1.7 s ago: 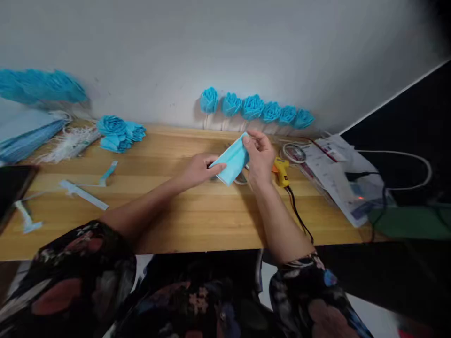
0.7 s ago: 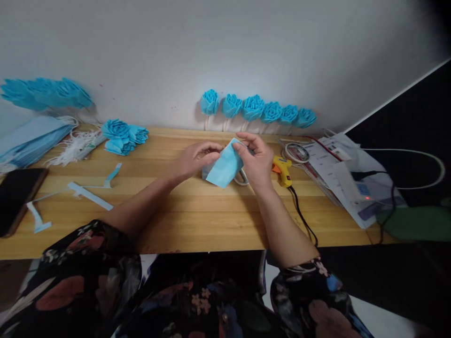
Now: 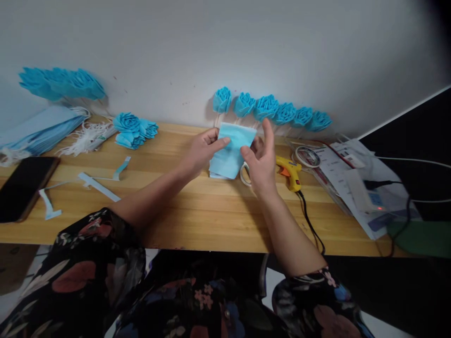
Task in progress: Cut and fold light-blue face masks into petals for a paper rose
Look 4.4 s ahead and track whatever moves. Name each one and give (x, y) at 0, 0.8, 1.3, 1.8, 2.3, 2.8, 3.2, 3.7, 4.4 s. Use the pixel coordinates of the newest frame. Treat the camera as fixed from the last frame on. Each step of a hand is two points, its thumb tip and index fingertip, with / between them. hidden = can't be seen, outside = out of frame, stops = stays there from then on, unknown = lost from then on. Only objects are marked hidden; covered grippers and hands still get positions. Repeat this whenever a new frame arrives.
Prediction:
folded light-blue face mask piece: (231, 150) (228, 142) (224, 144) (217, 141) (226, 149) (226, 153) (230, 167) (241, 160) (246, 158)
left hand: (233, 137)/(227, 142) (226, 129)/(222, 135) (220, 125)/(220, 134) (213, 124)/(207, 137) (221, 133)/(213, 144) (223, 136)/(215, 147) (236, 150)/(228, 157) (236, 157)/(228, 164) (237, 163)/(225, 168)
right hand: (237, 144)/(256, 116) (221, 159)/(224, 146) (216, 161)/(222, 148) (216, 158)/(220, 143) (224, 152)/(223, 166) (231, 149)/(230, 161) (242, 142)/(236, 146) (257, 136)/(255, 143) (267, 131)/(263, 139)

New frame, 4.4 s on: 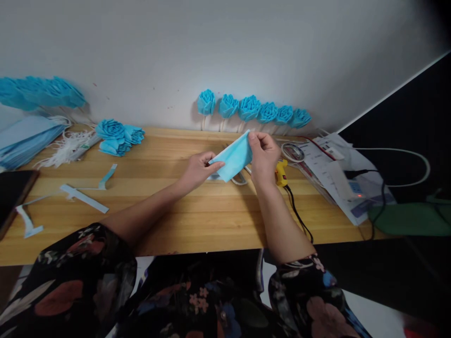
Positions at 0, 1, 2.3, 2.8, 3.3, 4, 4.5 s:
folded light-blue face mask piece: (233, 158) (234, 164) (236, 158) (237, 159) (236, 158) (235, 159) (219, 170)
left hand: (225, 163)/(214, 169) (231, 176)/(215, 181) (226, 167)/(211, 176) (227, 167)/(210, 177) (225, 167)/(209, 178) (225, 167)/(210, 177) (228, 155)/(225, 156)
right hand: (251, 131)/(248, 138) (246, 134)/(243, 141) (255, 131)/(251, 138) (257, 130)/(252, 138) (255, 131)/(251, 138) (252, 131)/(249, 138) (229, 147)/(227, 150)

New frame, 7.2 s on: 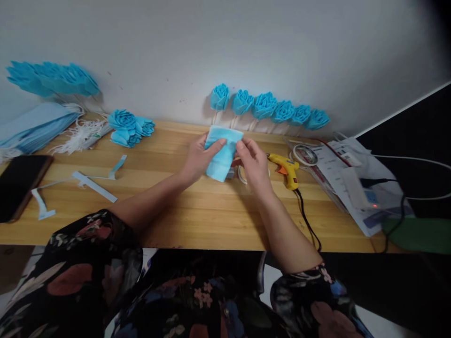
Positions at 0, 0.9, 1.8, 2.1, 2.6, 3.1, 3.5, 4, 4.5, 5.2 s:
folded light-blue face mask piece: (222, 153) (217, 145) (218, 153) (223, 158) (223, 166) (224, 166) (219, 157) (204, 143) stops
left hand: (228, 139)/(224, 142) (217, 129)/(215, 136) (219, 136)/(215, 145) (224, 144)/(222, 149) (232, 152)/(228, 154) (234, 156)/(232, 159) (225, 144)/(220, 151) (209, 131)/(205, 138) (210, 131)/(206, 137) (208, 128)/(205, 135)
right hand: (234, 142)/(231, 145) (208, 166)/(215, 175) (228, 146)/(227, 165) (229, 146)/(233, 163) (236, 143)/(236, 155) (239, 147)/(236, 152) (273, 131)/(262, 142) (284, 128)/(273, 142) (306, 166)/(300, 168) (275, 170)/(273, 165)

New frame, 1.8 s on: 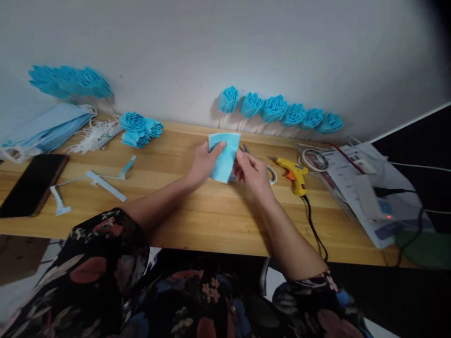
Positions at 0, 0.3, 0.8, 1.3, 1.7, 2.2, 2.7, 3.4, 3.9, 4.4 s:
folded light-blue face mask piece: (224, 157) (229, 162) (229, 170) (230, 171) (226, 161) (211, 146) (212, 146) (211, 143) (209, 140) (209, 139)
left hand: (226, 141)/(221, 149) (231, 148)/(228, 152) (239, 156)/(235, 157) (241, 161)/(238, 164) (232, 148)/(226, 155) (216, 134)/(212, 140) (217, 135)/(213, 140) (215, 131)/(212, 138) (213, 129)/(211, 135) (213, 130)/(211, 134)
right hand: (235, 151)/(233, 169) (236, 151)/(240, 168) (243, 148)/(242, 160) (247, 152)/(243, 157) (282, 138)/(270, 148) (294, 134)/(282, 147) (316, 173)/(308, 174) (282, 176)/(280, 169) (258, 174)/(261, 167) (255, 172)/(259, 165)

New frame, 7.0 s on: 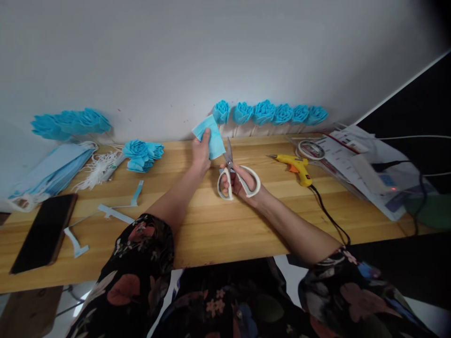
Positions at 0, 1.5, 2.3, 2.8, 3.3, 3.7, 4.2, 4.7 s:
folded light-blue face mask piece: (210, 137) (209, 136) (216, 140) (215, 140) (215, 140) (214, 139) (218, 141) (220, 142)
left hand: (209, 125)/(210, 133) (206, 125)/(208, 131) (214, 127)/(216, 136) (212, 126)/(215, 135) (212, 126)/(214, 135) (211, 126)/(214, 134) (216, 126)/(217, 135) (219, 127)/(220, 137)
right hand: (230, 161)/(222, 168) (232, 163)/(222, 169) (235, 163)/(224, 168) (236, 162)/(224, 167) (234, 163)/(223, 167) (235, 163)/(227, 169) (237, 161)/(230, 168) (239, 159)/(231, 168)

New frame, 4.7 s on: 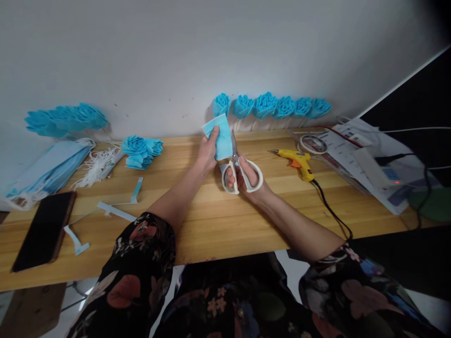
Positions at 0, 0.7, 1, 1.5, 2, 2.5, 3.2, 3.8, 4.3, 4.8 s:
folded light-blue face mask piece: (220, 137) (220, 138) (220, 137) (219, 137) (222, 139) (224, 141) (224, 140) (222, 140) (224, 140) (227, 143)
left hand: (219, 122)/(220, 132) (217, 123)/(219, 132) (216, 123)/(219, 131) (218, 122)/(219, 130) (222, 125)/(222, 134) (225, 126)/(225, 135) (224, 126)/(224, 136) (221, 125)/(221, 133) (225, 125)/(225, 137) (226, 127)/(228, 139)
right hand: (240, 154)/(232, 163) (238, 156)/(229, 149) (237, 156)/(230, 152) (241, 155)/(232, 169) (243, 153)/(233, 163) (244, 152)/(234, 163) (243, 152)/(233, 149) (241, 153)/(233, 159) (244, 152)/(234, 158) (248, 150)/(235, 154)

